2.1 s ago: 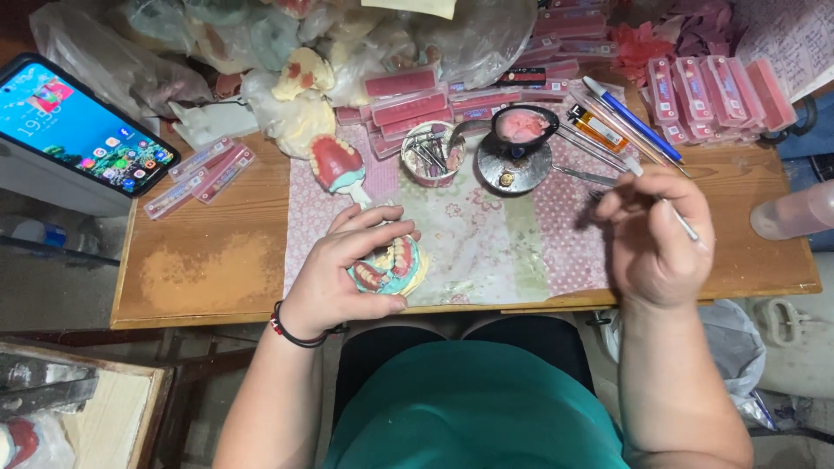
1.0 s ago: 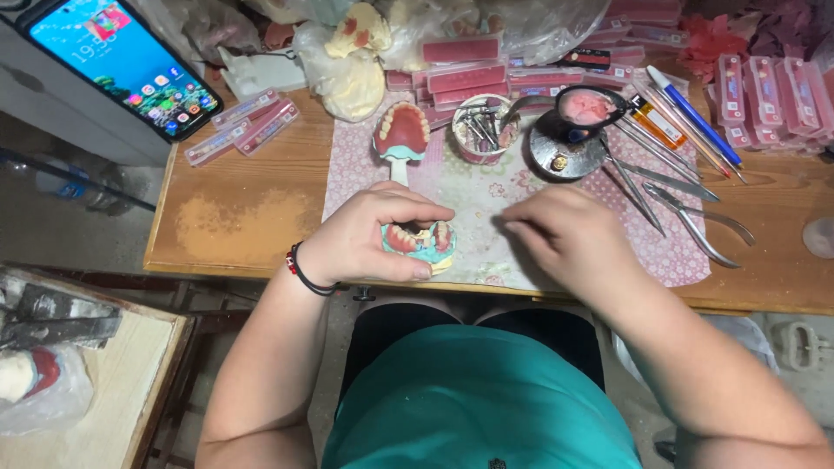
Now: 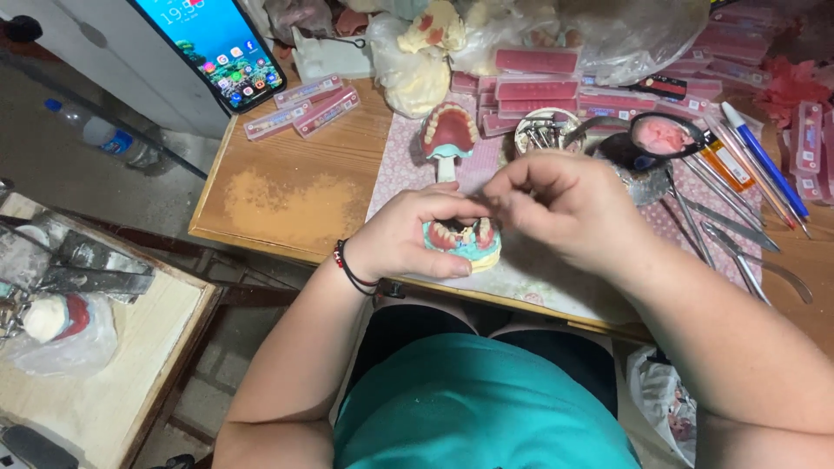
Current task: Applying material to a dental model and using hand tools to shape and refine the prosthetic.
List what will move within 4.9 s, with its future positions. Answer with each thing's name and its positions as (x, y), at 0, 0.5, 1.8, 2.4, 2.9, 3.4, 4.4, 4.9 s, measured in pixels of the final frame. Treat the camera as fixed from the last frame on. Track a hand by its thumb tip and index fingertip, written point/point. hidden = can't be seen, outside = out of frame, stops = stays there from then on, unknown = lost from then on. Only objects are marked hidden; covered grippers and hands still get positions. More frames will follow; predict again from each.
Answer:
right hand: (499, 204)/(491, 204) (488, 223)/(488, 208) (483, 240)/(500, 205) (486, 242)/(477, 235) (484, 247)/(483, 240) (484, 245)/(484, 240) (494, 247)/(479, 236) (492, 243)/(486, 239)

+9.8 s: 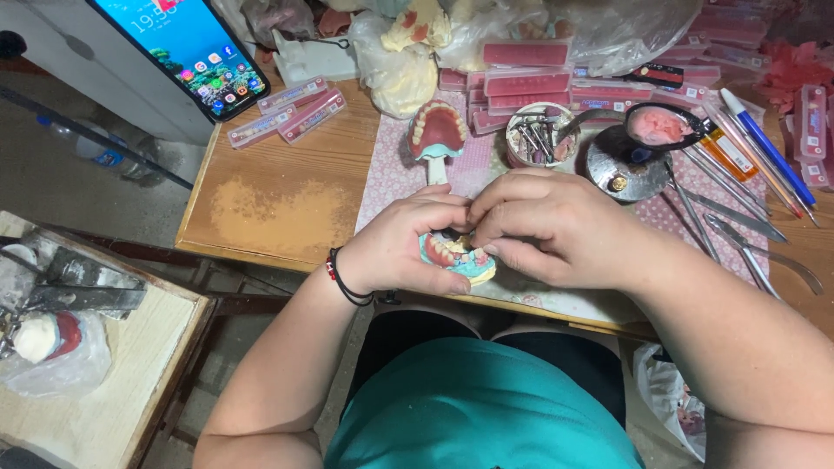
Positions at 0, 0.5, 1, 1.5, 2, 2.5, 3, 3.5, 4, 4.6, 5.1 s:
hinged dental articulator with denture models: (451, 249) (451, 248) (453, 246) (446, 221) (459, 239) (461, 244) (462, 252) (474, 259) (476, 259) (477, 247) (480, 243)
left hand: (471, 292)/(483, 228) (469, 294)/(482, 226) (461, 297)/(456, 210) (393, 121)/(377, 76) (444, 219)/(460, 195) (485, 292)/(474, 210) (485, 294)/(469, 225) (492, 300)/(471, 236) (493, 304)/(472, 237) (479, 353)/(498, 205) unknown
right hand: (482, 243)/(481, 248) (484, 243)/(481, 248) (472, 310)/(497, 207) (460, 298)/(504, 202) (463, 299)/(510, 203) (464, 304)/(513, 215) (467, 313)/(521, 238) (467, 316)/(531, 267) (466, 319)/(536, 271) (496, 299)/(549, 252) (499, 294)/(552, 249)

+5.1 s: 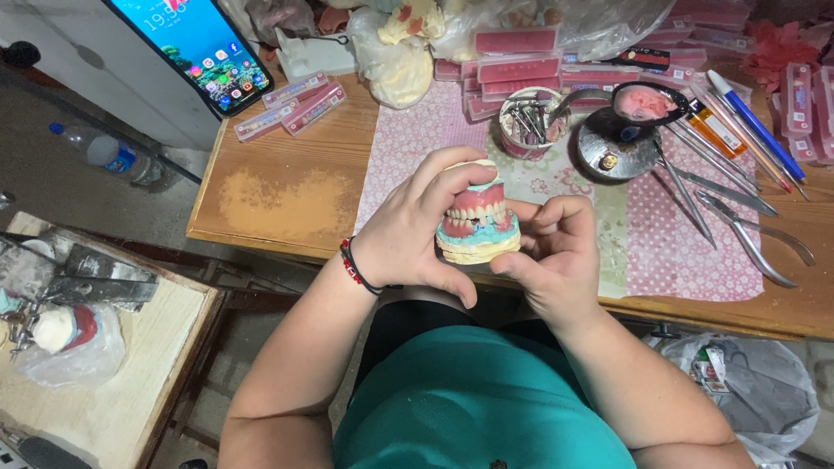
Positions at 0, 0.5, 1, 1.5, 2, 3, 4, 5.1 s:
hinged dental articulator with denture models: (477, 216) (458, 199) (438, 189) stops
right hand: (496, 263)/(546, 221) (470, 277)/(504, 212) (475, 284)/(491, 219) (476, 282)/(486, 225) (479, 271)/(484, 225) (481, 270)/(484, 228) (478, 272)/(484, 228) (481, 261)/(486, 234)

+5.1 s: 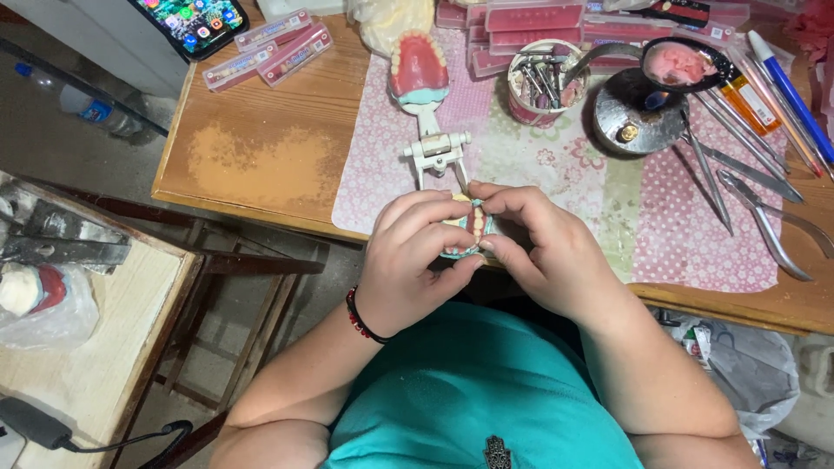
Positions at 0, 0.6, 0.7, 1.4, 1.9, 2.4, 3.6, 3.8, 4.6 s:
hinged dental articulator with denture models: (438, 152) (437, 153) (437, 151) (439, 152) (483, 192) (485, 195) (476, 177) (456, 154) (454, 156)
left hand: (487, 250)/(474, 242) (482, 266)/(467, 203) (465, 282)/(460, 191) (427, 69)/(405, 33) (482, 166)/(503, 130) (475, 213)/(501, 141) (479, 145)/(483, 81) (442, 94)/(440, 48) (437, 103)/(438, 52)
right hand: (477, 239)/(485, 209) (479, 252)/(482, 197) (477, 262)/(484, 192) (463, 271)/(472, 196) (473, 253)/(498, 183) (484, 252)/(501, 181) (489, 251)/(500, 173) (502, 255)/(502, 176) (476, 88)/(470, 81)

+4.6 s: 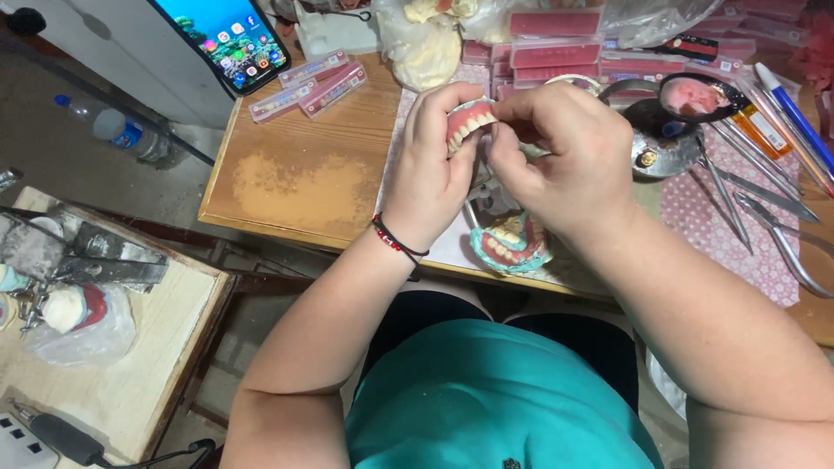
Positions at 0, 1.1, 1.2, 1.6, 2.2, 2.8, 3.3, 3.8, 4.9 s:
left hand: (469, 137)/(473, 93) (470, 146)/(479, 100) (471, 145)/(477, 99) (467, 141)/(473, 97) (463, 117)/(457, 81) (461, 121)/(455, 84) (466, 124)/(465, 86) (481, 149)/(483, 92) (492, 174)/(497, 107)
right hand: (509, 125)/(503, 119) (516, 129)/(513, 138) (517, 131)/(512, 139) (512, 127)/(509, 130) (817, 48)/(792, 78) (783, 64)/(745, 56) (516, 302)/(529, 218) (498, 273)/(530, 205) (506, 266)/(529, 215)

